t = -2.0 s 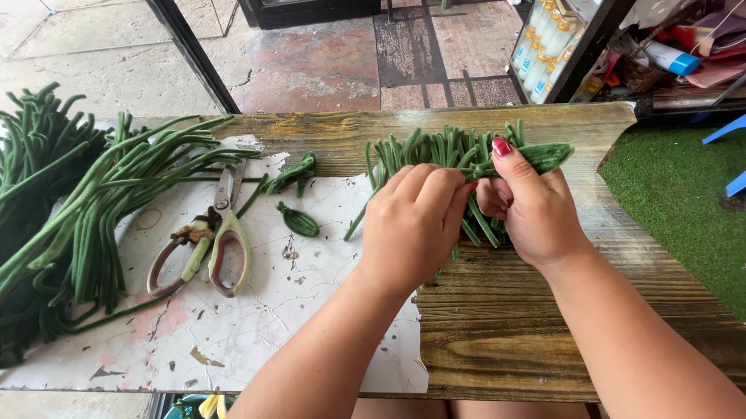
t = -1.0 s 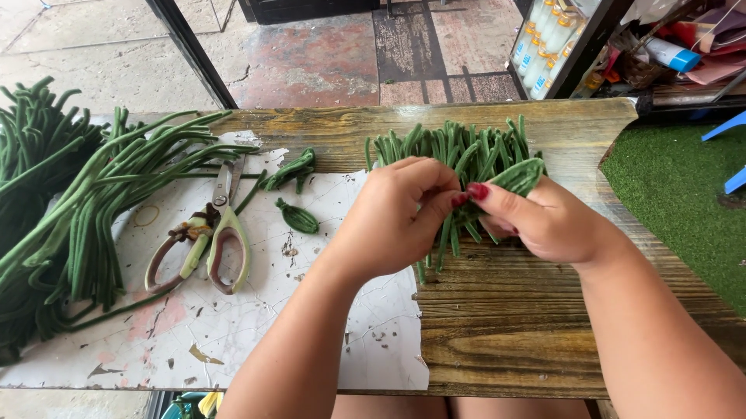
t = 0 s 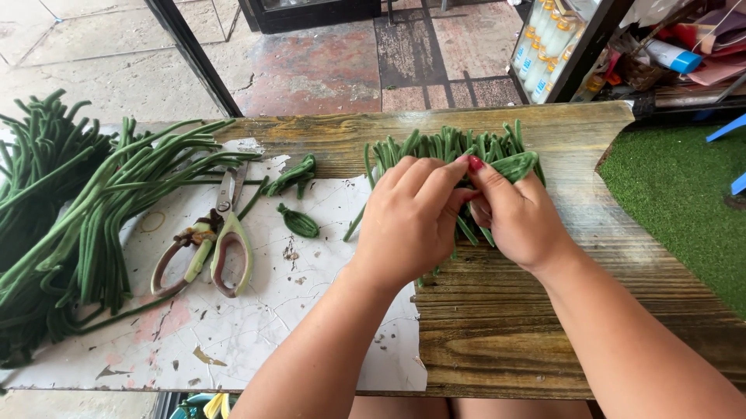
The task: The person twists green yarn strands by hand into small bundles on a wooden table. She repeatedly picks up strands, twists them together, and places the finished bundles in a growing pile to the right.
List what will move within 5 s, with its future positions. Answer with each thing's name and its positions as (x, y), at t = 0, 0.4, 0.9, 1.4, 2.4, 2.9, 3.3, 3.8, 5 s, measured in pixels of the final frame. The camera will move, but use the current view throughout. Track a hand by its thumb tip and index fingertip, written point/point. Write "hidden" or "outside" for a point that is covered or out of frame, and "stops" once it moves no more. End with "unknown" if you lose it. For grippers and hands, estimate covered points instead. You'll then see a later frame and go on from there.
green twisted yarn bundle: (508, 169) (503, 182) (511, 170) (520, 176) (330, 166) stops
green twisted yarn bundle: hidden hidden hidden hidden hidden (411, 155) (436, 165) (427, 174) (444, 184)
left hand: (471, 187)/(465, 163) (451, 189)/(456, 207) (467, 183)/(466, 188) (475, 194)/(459, 231) (414, 201)/(408, 215) (402, 172)/(407, 175) (438, 173)/(442, 175) (427, 160)/(424, 167) (455, 174)/(446, 168)
right hand: (475, 161)/(462, 193) (466, 161)/(471, 217) (476, 154)/(484, 214) (489, 164)/(477, 202) (453, 204)/(450, 194) (468, 156)/(470, 161) (430, 193)/(426, 177) (432, 203)/(429, 190) (433, 205)/(429, 168)

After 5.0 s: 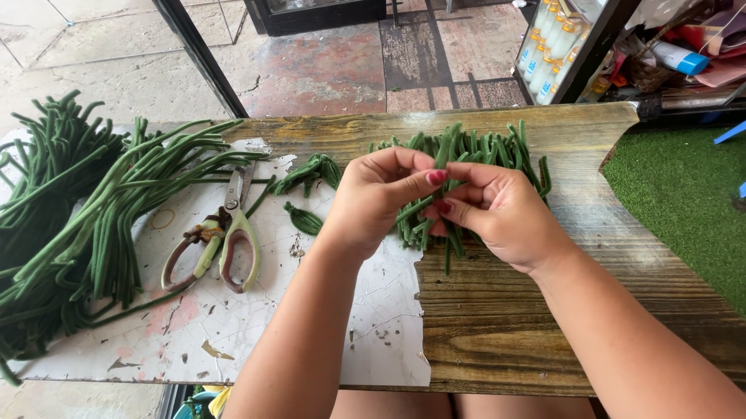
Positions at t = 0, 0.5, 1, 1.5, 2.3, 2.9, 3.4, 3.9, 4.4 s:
green twisted yarn bundle: (441, 186) (481, 155) (469, 162) (449, 169) (517, 221) (454, 179) (450, 199) (434, 186) (453, 187)
left hand: (451, 176)/(442, 171) (411, 221)/(402, 214) (390, 161)/(391, 160) (434, 180)/(438, 177) (467, 220)/(461, 206) (414, 162)/(401, 158) (421, 155)/(400, 152) (405, 146)/(387, 143) (437, 178)/(444, 178)
right hand: (429, 207)/(426, 170) (475, 160)/(475, 150) (472, 163)/(491, 154) (449, 188)/(450, 151) (511, 259)/(512, 247) (463, 194)/(446, 163) (467, 170)/(441, 186) (439, 195)/(433, 201) (462, 186)/(453, 196)

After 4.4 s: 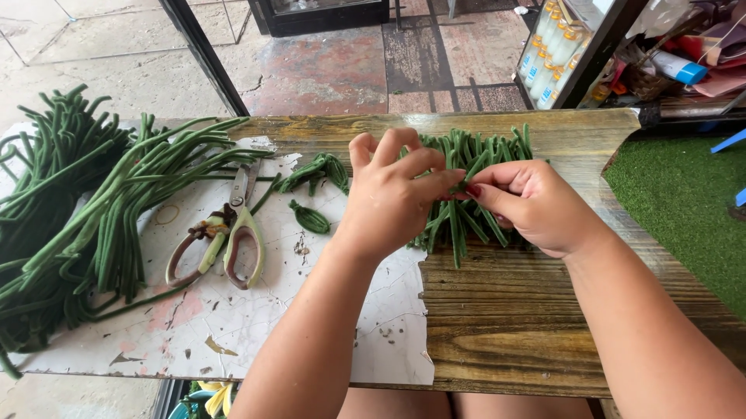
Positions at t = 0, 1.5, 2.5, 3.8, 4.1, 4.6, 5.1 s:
left hand: (447, 180)/(454, 180) (444, 185)/(436, 192) (467, 193)/(468, 181) (453, 226)/(459, 198) (462, 218)/(461, 215) (455, 212)/(456, 234) (484, 208)/(473, 239)
right hand: (471, 190)/(461, 199) (463, 194)/(448, 197) (467, 196)/(466, 189) (460, 192)/(469, 212) (465, 176)/(476, 197) (468, 186)/(477, 189) (471, 170)/(475, 190)

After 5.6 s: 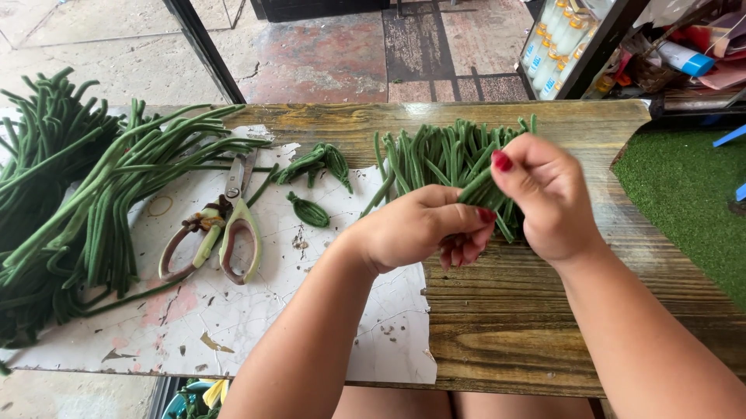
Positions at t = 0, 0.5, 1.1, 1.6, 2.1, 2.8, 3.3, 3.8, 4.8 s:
green twisted yarn bundle: (478, 189) (501, 196) (544, 177) (544, 173) (539, 176) (538, 182) (554, 177) (528, 179) (529, 178)
left hand: (488, 215)/(488, 248) (484, 228)/(477, 259) (501, 190)/(501, 168) (497, 188)/(501, 181) (491, 189)/(494, 188) (481, 174)/(476, 185) (507, 206)/(500, 207) (478, 172)/(475, 183) (481, 192)/(490, 211)
right hand: (498, 156)/(497, 188) (449, 189)/(470, 253) (512, 150)/(491, 181) (513, 154)/(496, 181) (510, 161)/(489, 193) (506, 176)/(504, 225) (523, 153)/(513, 204) (494, 156)/(487, 209) (494, 153)/(505, 216)

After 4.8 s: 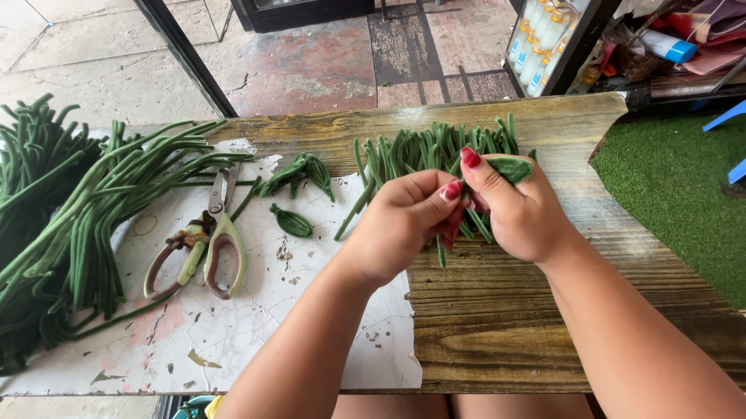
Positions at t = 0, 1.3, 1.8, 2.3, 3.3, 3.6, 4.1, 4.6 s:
green twisted yarn bundle: (501, 172) (464, 139) (425, 186) (419, 179) (352, 151) (315, 163) (304, 169) (290, 175)
green twisted yarn bundle: hidden hidden hidden hidden hidden hidden (365, 167) (440, 160)
left hand: (455, 189)/(466, 207) (415, 149)/(414, 169) (423, 145)/(411, 194) (402, 140)/(431, 148) (336, 115)/(355, 121) (331, 160)/(319, 160) (364, 193)/(360, 203) (414, 209)/(414, 207)
right hand: (465, 150)/(481, 212) (452, 159)/(432, 179) (419, 221)/(425, 240) (429, 200)/(436, 237) (418, 193)/(413, 173) (438, 182)/(434, 173) (409, 228)/(410, 206) (444, 164)/(446, 135)

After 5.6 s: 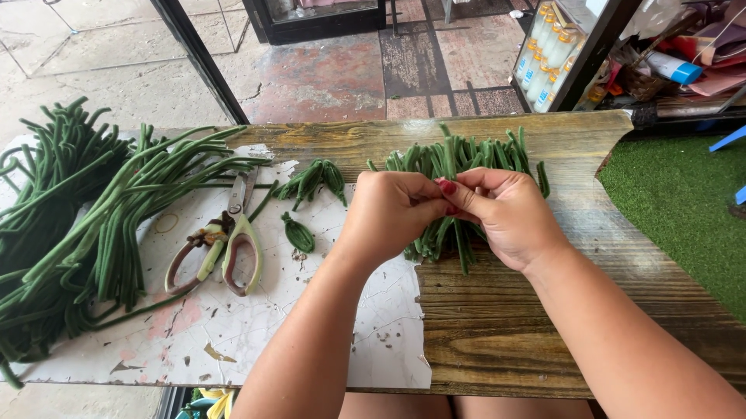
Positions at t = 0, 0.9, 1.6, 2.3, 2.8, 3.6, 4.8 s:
green twisted yarn bundle: (450, 180) (463, 177) (452, 175) (492, 183) (476, 185) (452, 186) (455, 193)
left hand: (448, 206)/(443, 198) (369, 174)/(370, 175) (429, 172)/(446, 168) (444, 185)/(438, 182) (440, 180)/(433, 176) (423, 177)/(408, 168) (438, 179)/(443, 190)
right hand: (442, 184)/(444, 183) (455, 169)/(463, 159) (440, 185)/(461, 169) (492, 193)/(486, 184) (484, 196)/(464, 175) (461, 192)/(442, 175) (462, 192)/(457, 194)

